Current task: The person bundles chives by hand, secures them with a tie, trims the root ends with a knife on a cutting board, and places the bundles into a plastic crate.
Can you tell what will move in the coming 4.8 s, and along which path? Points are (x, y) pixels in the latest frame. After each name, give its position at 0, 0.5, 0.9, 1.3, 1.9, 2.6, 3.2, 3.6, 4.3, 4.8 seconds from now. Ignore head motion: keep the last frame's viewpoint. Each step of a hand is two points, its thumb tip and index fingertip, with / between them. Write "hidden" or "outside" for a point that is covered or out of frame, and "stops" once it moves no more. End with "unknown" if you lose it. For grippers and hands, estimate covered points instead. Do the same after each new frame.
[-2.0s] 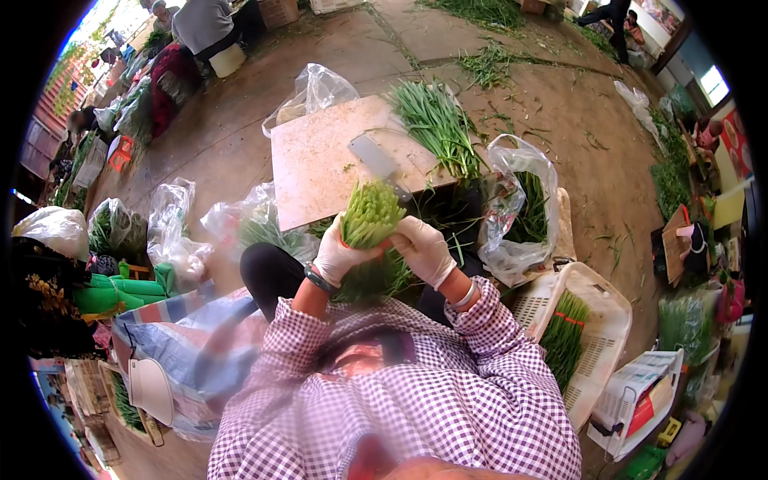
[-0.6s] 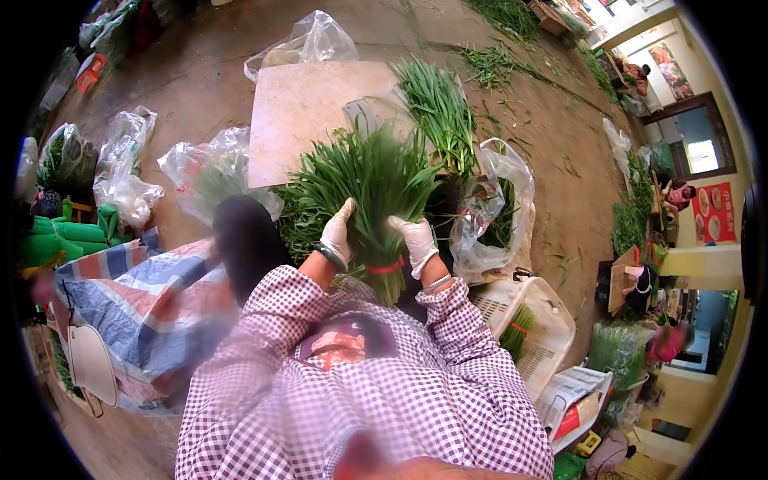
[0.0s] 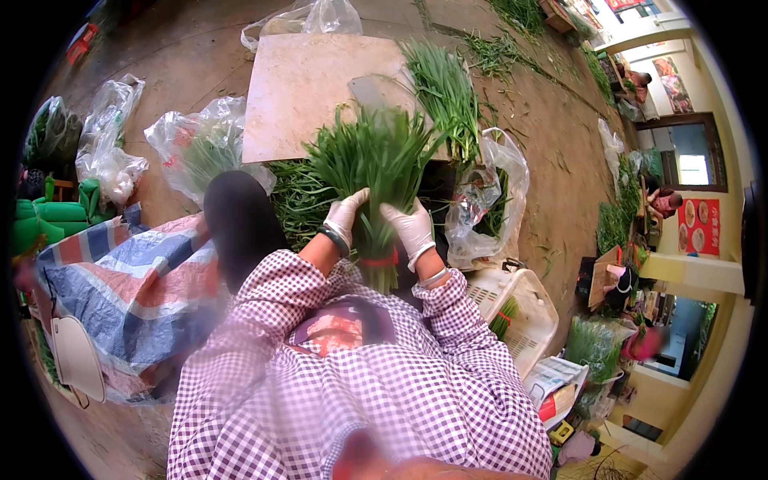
left hand: (367, 189)/(375, 194) (364, 190)/(374, 194) (361, 189)/(376, 196) (365, 190)/(381, 196) (369, 192)/(382, 196) (375, 193)/(387, 199) (377, 194)/(387, 195) (379, 198)/(385, 198) (384, 206)/(382, 199) (382, 207)/(374, 201)
right hand: (385, 204)/(390, 194) (386, 199)/(395, 186) (402, 200)/(407, 187) (404, 195)/(416, 185) (383, 176)/(380, 165) (416, 205)/(415, 194) (368, 178)/(373, 171) (374, 175)/(378, 164) (384, 167)/(382, 163) (418, 160)/(416, 159)

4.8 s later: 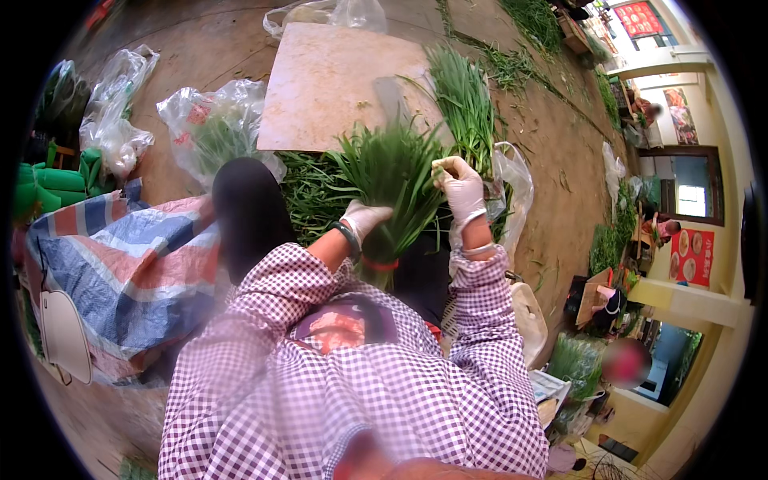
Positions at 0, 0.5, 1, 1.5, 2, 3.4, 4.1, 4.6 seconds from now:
left hand: (395, 209)/(385, 202) (387, 200)/(389, 204) (384, 191)/(392, 205) (392, 193)/(390, 200) (400, 199)/(369, 205) (368, 182)/(381, 189) (362, 185)/(371, 191) (368, 186)/(378, 192)
right hand: (436, 167)/(434, 166) (388, 235)/(392, 224) (411, 219)/(410, 217) (394, 188)/(402, 172) (392, 177)/(395, 175) (402, 205)/(410, 190) (427, 194)/(472, 165) (442, 169)/(438, 153)

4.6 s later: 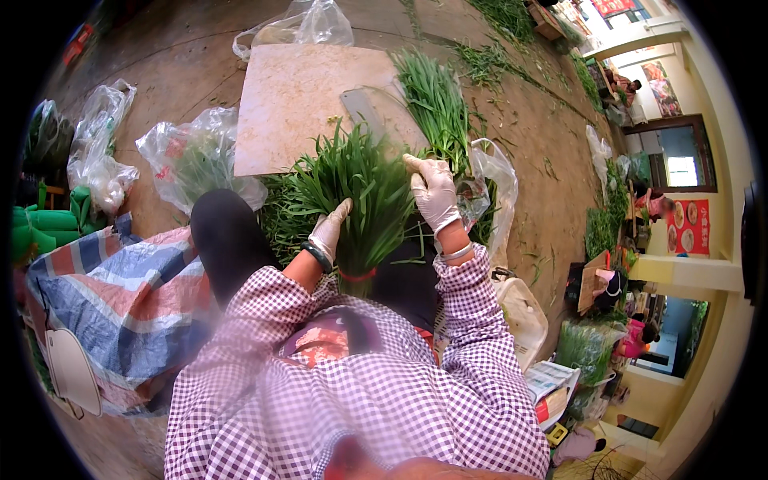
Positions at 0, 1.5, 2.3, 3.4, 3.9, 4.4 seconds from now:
bunch of chives with red band: (360, 209) (357, 215) (392, 181) (280, 262) (252, 320) (239, 319)
left hand: (345, 201)/(357, 206) (351, 200)/(357, 210) (391, 183)/(385, 167) (260, 258)/(271, 272) (220, 326)/(237, 328) (221, 325)/(236, 328)
right hand: (414, 176)/(409, 161) (421, 156)/(426, 154) (383, 205)/(385, 188) (385, 261)/(372, 258) (332, 266)/(327, 256) (283, 278)/(279, 261)

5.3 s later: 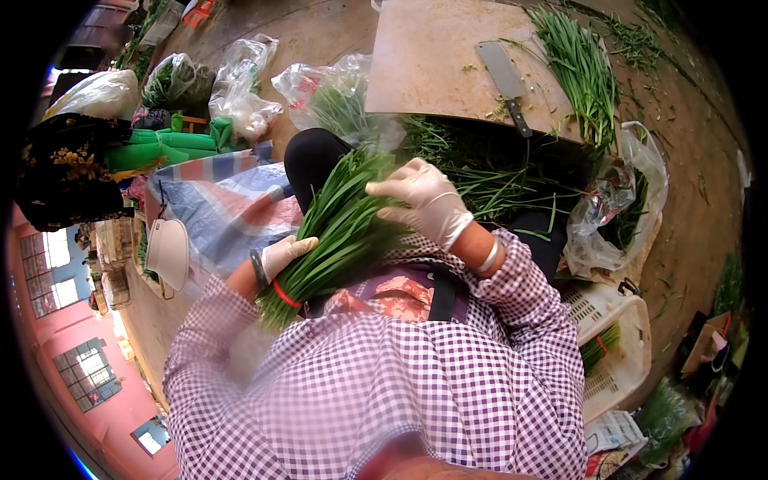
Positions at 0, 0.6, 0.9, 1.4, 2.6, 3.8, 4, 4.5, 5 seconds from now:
right hand: (384, 212)/(377, 188) (412, 200)/(413, 190) (404, 193)/(406, 190) (388, 210)/(377, 195) (411, 189)/(418, 185) (367, 241)/(362, 231) (370, 233)/(365, 223) (367, 227)/(363, 211) (365, 227)/(360, 209)

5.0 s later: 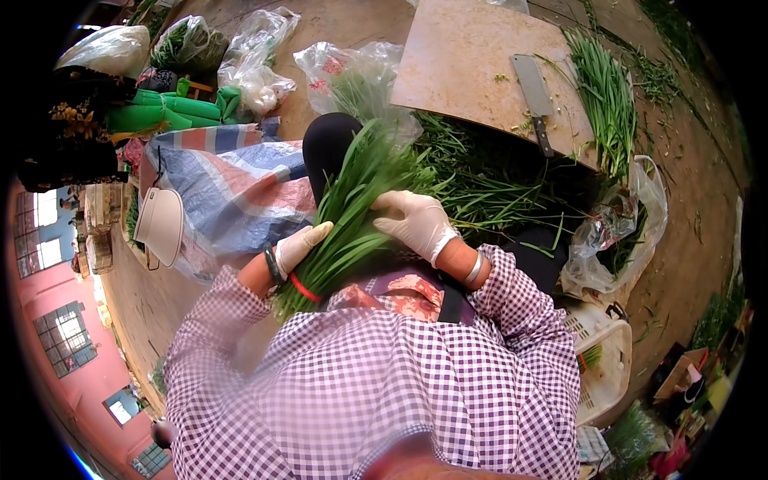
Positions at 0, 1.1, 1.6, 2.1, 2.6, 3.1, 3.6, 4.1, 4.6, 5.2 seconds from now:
left hand: (327, 225)/(346, 237) (311, 251)/(332, 235) (312, 243)/(327, 233) (331, 242)/(328, 229) (318, 216)/(329, 204) (320, 214)/(329, 203) (321, 217)/(330, 204) (322, 218)/(331, 206) (325, 214)/(336, 203) (327, 214)/(338, 203)
right hand: (383, 224)/(379, 205) (460, 171)/(467, 169) (409, 185)/(406, 171) (410, 183)/(412, 180) (387, 253)/(375, 237) (430, 198)/(437, 193) (396, 185)/(396, 170) (392, 191)/(391, 179) (447, 160)/(450, 154) (392, 194)/(392, 181)

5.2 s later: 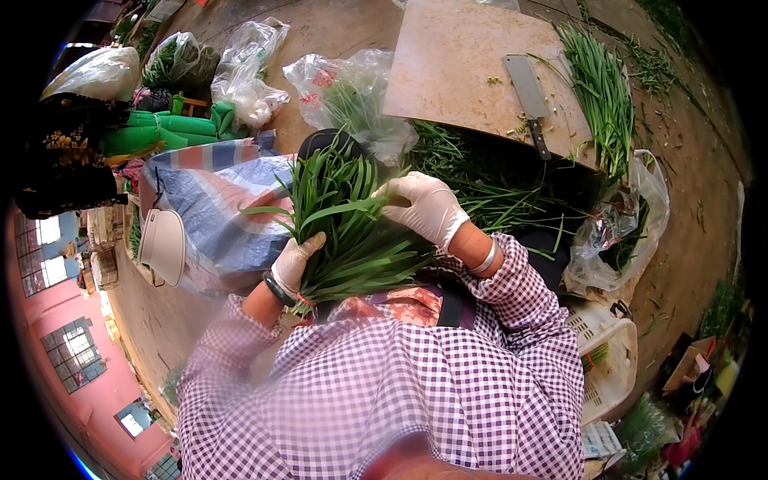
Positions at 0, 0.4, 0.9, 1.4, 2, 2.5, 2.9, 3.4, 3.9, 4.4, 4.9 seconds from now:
bunch of chives with red band: (346, 238) (346, 238) (365, 237) (361, 237) (355, 236) (356, 238) (357, 238) (358, 236) (361, 240) (364, 238) (344, 194)
left hand: (325, 234)/(335, 221) (334, 245)/(339, 231) (334, 237)/(338, 235) (332, 236)/(336, 220) (332, 236)/(335, 218) (323, 231)/(331, 214) (324, 231)/(332, 214) (326, 230)/(333, 215) (325, 230)/(332, 214) (324, 231)/(331, 215) (300, 195)/(320, 195)
right hand: (387, 211)/(386, 198) (380, 210)/(381, 199) (470, 171)/(476, 166) (429, 238)/(431, 219) (429, 217)/(431, 211) (473, 208)/(478, 201) (430, 247)/(430, 230) (431, 260)/(443, 253) (455, 243)/(459, 239) (475, 221)/(473, 221) (509, 239)/(508, 230)

